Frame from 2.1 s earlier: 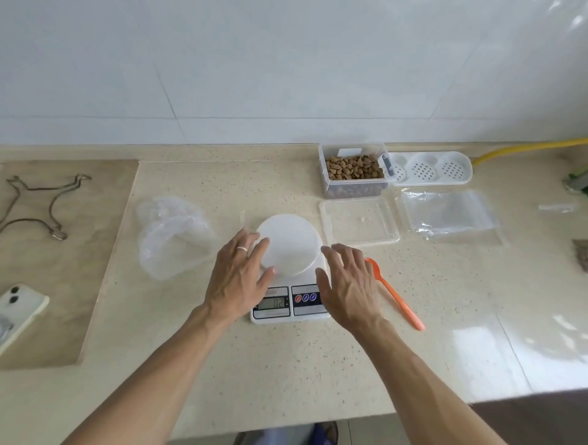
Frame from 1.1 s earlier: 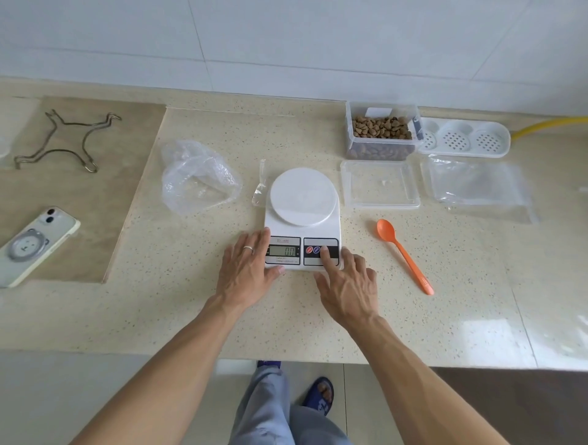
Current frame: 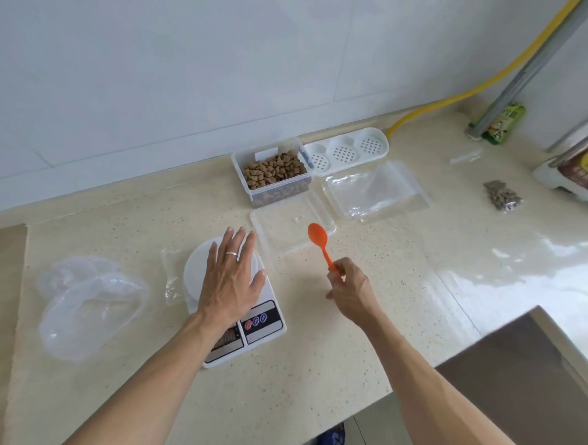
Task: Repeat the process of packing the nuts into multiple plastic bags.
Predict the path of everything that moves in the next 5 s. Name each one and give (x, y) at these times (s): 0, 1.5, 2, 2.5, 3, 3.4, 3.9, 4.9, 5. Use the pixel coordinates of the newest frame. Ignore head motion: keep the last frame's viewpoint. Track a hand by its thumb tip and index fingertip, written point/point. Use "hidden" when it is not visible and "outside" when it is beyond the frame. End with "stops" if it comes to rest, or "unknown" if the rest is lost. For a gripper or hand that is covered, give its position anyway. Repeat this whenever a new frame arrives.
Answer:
orange plastic spoon: (326, 254) (279, 154) (302, 144) (270, 148) (290, 154) (297, 137) (296, 159) (279, 109) (296, 123)
clear zip bag: (198, 273) (242, 208) (240, 186) (245, 179) (198, 178) (200, 181) (195, 177) (202, 177) (197, 179)
left hand: (260, 272)/(250, 234) (261, 164)/(265, 179) (236, 163)/(237, 186) (280, 211)/(255, 146) (250, 187)/(231, 151) (249, 183)/(225, 145) (252, 180)/(231, 143) (254, 168)/(222, 138) (250, 173)/(218, 145)
right hand: (335, 271)/(329, 272) (278, 197)/(275, 192) (298, 176)/(294, 176) (265, 178)/(261, 177) (303, 167)/(299, 174) (308, 135)/(310, 130) (316, 157)/(314, 155) (297, 105)/(294, 104) (313, 115)/(310, 116)

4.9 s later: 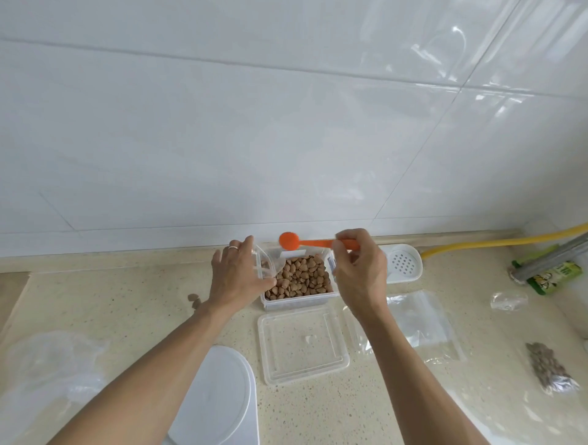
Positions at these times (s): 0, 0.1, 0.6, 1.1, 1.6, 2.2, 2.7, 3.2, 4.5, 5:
orange plastic spoon: (319, 243) (333, 254) (321, 287) (299, 264) (336, 266) (324, 282) (288, 264) (333, 271) (306, 256) (366, 303)
clear zip bag: (219, 284) (213, 285) (210, 290) (232, 281) (220, 279) (214, 281) (230, 274) (218, 283) (231, 275) (272, 306)
left hand: (276, 276)/(251, 236) (271, 281)/(246, 242) (266, 288)/(246, 242) (285, 282)/(269, 252) (272, 279)/(251, 237) (268, 287)/(248, 239) (279, 282)/(264, 240) (270, 289)/(251, 242) (285, 280)/(259, 229) (325, 333)/(283, 269)
right hand: (339, 240)/(336, 239) (353, 248)/(349, 248) (340, 286)/(337, 281) (315, 257)/(312, 257) (357, 258)/(352, 256) (345, 282)/(342, 278) (305, 257)/(299, 262) (350, 267)/(343, 267) (328, 257)/(320, 258) (397, 333)/(398, 331)

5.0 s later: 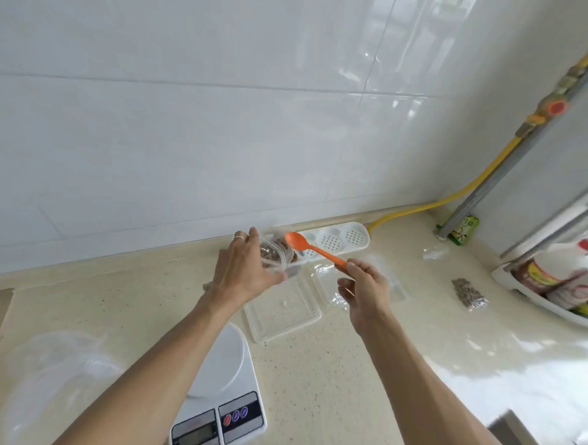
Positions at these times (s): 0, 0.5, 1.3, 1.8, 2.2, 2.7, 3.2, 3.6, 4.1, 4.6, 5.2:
orange plastic spoon: (323, 253) (331, 363) (327, 372) stops
clear zip bag: (253, 266) (264, 315) (276, 310) (232, 329) (222, 348) (228, 343) (228, 343) (228, 343) (228, 343) (227, 341) (212, 302)
left hand: (295, 271)/(257, 235) (299, 331)/(271, 275) (297, 335)/(275, 259) (207, 321)/(211, 325) (206, 325)/(205, 317) (184, 376)/(174, 345) (181, 400)/(165, 359) (191, 379)/(177, 338) (257, 310)/(249, 297) (253, 296)/(248, 299) (215, 252)/(210, 275)
right hand: (347, 266)/(347, 264) (344, 379)/(348, 380) (306, 296)/(299, 304) (273, 300)/(269, 306) (270, 323)/(272, 323) (238, 330)/(249, 306) (222, 347)/(231, 312) (235, 332)/(244, 303) (281, 340)/(292, 324) (268, 325)/(267, 320) (258, 272)/(259, 295)

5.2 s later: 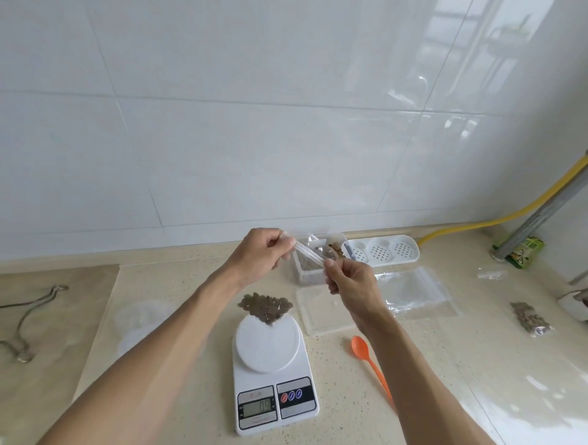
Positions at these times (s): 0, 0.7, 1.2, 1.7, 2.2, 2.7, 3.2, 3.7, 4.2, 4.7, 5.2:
clear zip bag: (287, 280) (287, 282) (295, 279) (357, 279) (468, 279) (482, 295) (479, 298) (483, 302) stops
clear zip bag: hidden hidden hidden hidden hidden hidden hidden (415, 285) (421, 281) (375, 282) (264, 328)
left hand: (292, 238)/(288, 256) (298, 238)/(298, 249) (304, 239)/(301, 249) (368, 245)/(372, 257) (452, 246)/(455, 253) (465, 271)/(461, 276) (465, 267)/(454, 258) (412, 301)/(395, 266) (403, 272)/(405, 253) (358, 272)/(361, 261) (235, 314)/(242, 301)
right hand: (325, 260)/(326, 279) (314, 248)/(313, 259) (315, 246)/(316, 256) (383, 248)/(388, 265) (476, 300)/(485, 298) (494, 306)/(504, 301) (495, 300)/(500, 293) (423, 287)/(437, 274) (444, 276)/(444, 277) (407, 279)/(406, 282) (313, 331)/(309, 334)

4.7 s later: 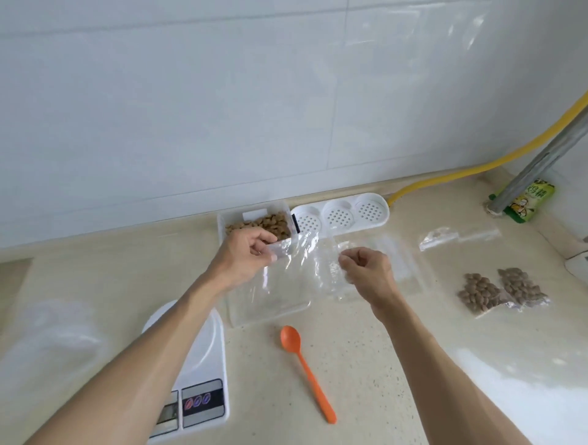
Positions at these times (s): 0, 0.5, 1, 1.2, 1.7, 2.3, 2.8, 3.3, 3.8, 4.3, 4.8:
orange plastic spoon: (308, 372) (308, 372) (308, 372) (308, 372) (308, 372) (308, 372) (308, 372) (297, 368) (246, 312) (228, 268) (234, 249)
clear zip bag: (296, 268) (161, 331) (157, 341) (157, 341) (157, 341) (157, 341) (157, 341) (157, 341) (157, 341) (177, 313) (171, 302)
left hand: (275, 257)/(277, 243) (124, 318)/(135, 301) (145, 322)/(142, 295) (150, 369)/(143, 335) (153, 440)/(135, 392) (157, 439)/(135, 387) (176, 415)/(169, 363) (227, 384)/(224, 338) (177, 341)/(169, 309) (192, 273)/(197, 284) (172, 271)/(185, 280)
right hand: (342, 260)/(340, 265) (223, 329)/(217, 334) (229, 326)/(244, 312) (200, 357)/(219, 335) (197, 430)/(212, 395) (199, 423)/(209, 397) (259, 394)/(277, 368) (306, 386)/(303, 380) (232, 321)/(240, 325) (219, 293)/(217, 290) (231, 281)/(222, 282)

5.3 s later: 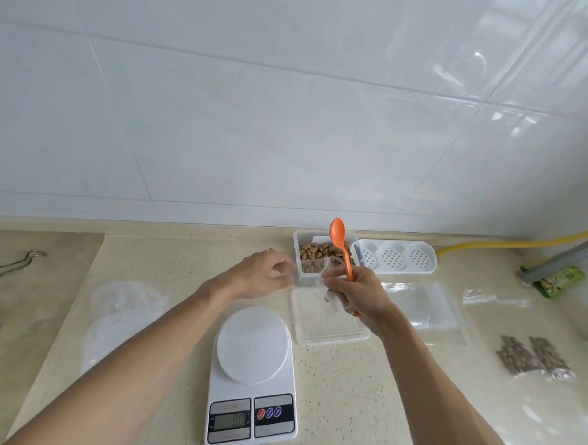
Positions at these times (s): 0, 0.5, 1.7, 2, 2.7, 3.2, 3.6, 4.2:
orange plastic spoon: (347, 261) (336, 246) (358, 256) (364, 238) (344, 221) (362, 210) (341, 248) (362, 238)
clear zip bag: (285, 284) (259, 263) (258, 246) (267, 241) (276, 248) (264, 247) (258, 251) (257, 248)
left hand: (295, 282)/(294, 270) (300, 277)/(297, 236) (307, 263)/(307, 223) (318, 262)/(316, 221) (320, 254)/(311, 214) (308, 251)/(298, 216) (301, 262)/(294, 224) (304, 252)/(300, 219)
right hand: (325, 281)/(324, 280) (333, 253)/(330, 266) (379, 265)/(374, 264) (380, 244)/(376, 241) (357, 224)/(354, 223) (376, 214)/(373, 211) (352, 254)/(348, 252) (379, 247)/(375, 244)

